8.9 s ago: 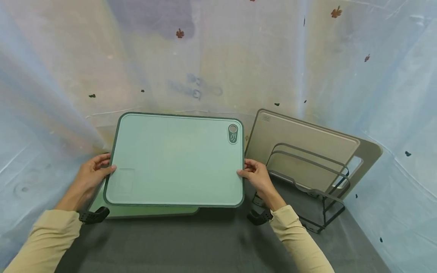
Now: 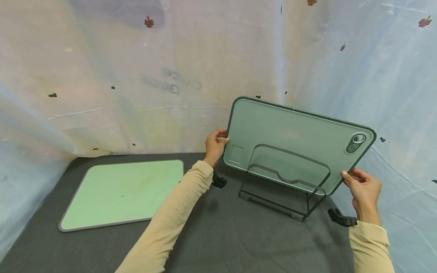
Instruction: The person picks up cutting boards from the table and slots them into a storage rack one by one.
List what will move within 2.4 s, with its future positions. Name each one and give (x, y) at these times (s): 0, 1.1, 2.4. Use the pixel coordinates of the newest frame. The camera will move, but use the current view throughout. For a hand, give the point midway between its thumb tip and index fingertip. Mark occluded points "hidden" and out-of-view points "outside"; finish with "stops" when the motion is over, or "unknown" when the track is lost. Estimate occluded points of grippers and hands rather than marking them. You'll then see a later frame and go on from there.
right hand: (345, 171) (344, 171) (346, 155)

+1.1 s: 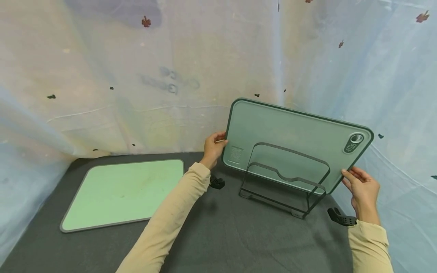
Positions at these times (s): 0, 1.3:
right hand: (343, 168) (345, 152)

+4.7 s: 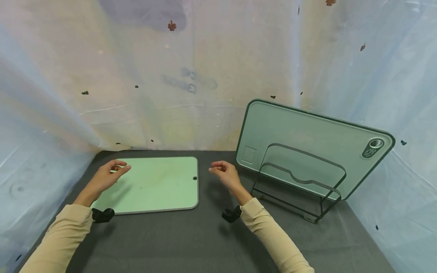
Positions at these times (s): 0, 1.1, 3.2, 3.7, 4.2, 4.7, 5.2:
light green cutting board with gray rim: (148, 184) (148, 184) (148, 186) (149, 186) (153, 182) (160, 177) (164, 171)
left hand: (124, 166) (99, 181) (99, 186) unknown
right hand: (207, 168) (197, 179) (194, 180) (195, 181) (200, 178) (206, 172) (212, 168)

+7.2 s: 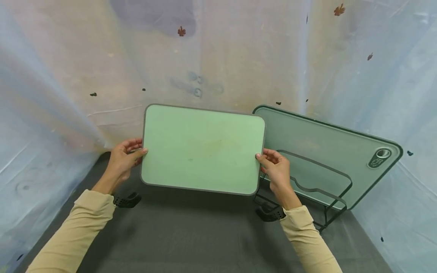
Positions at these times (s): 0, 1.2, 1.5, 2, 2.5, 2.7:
light green cutting board with gray rim: (203, 149) (238, 136) (248, 134) (263, 131) (278, 128) (285, 128)
left hand: (142, 145) (174, 130) (183, 126) (195, 122) (208, 119) (213, 119)
right hand: (257, 153) (294, 144) (306, 143) (322, 145) (337, 145) (343, 145)

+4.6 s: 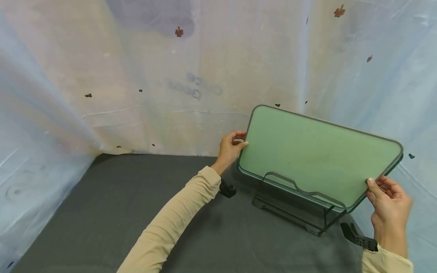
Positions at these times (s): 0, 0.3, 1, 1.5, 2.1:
light green cutting board with gray rim: hidden (316, 161) (311, 171) (310, 175) (309, 174)

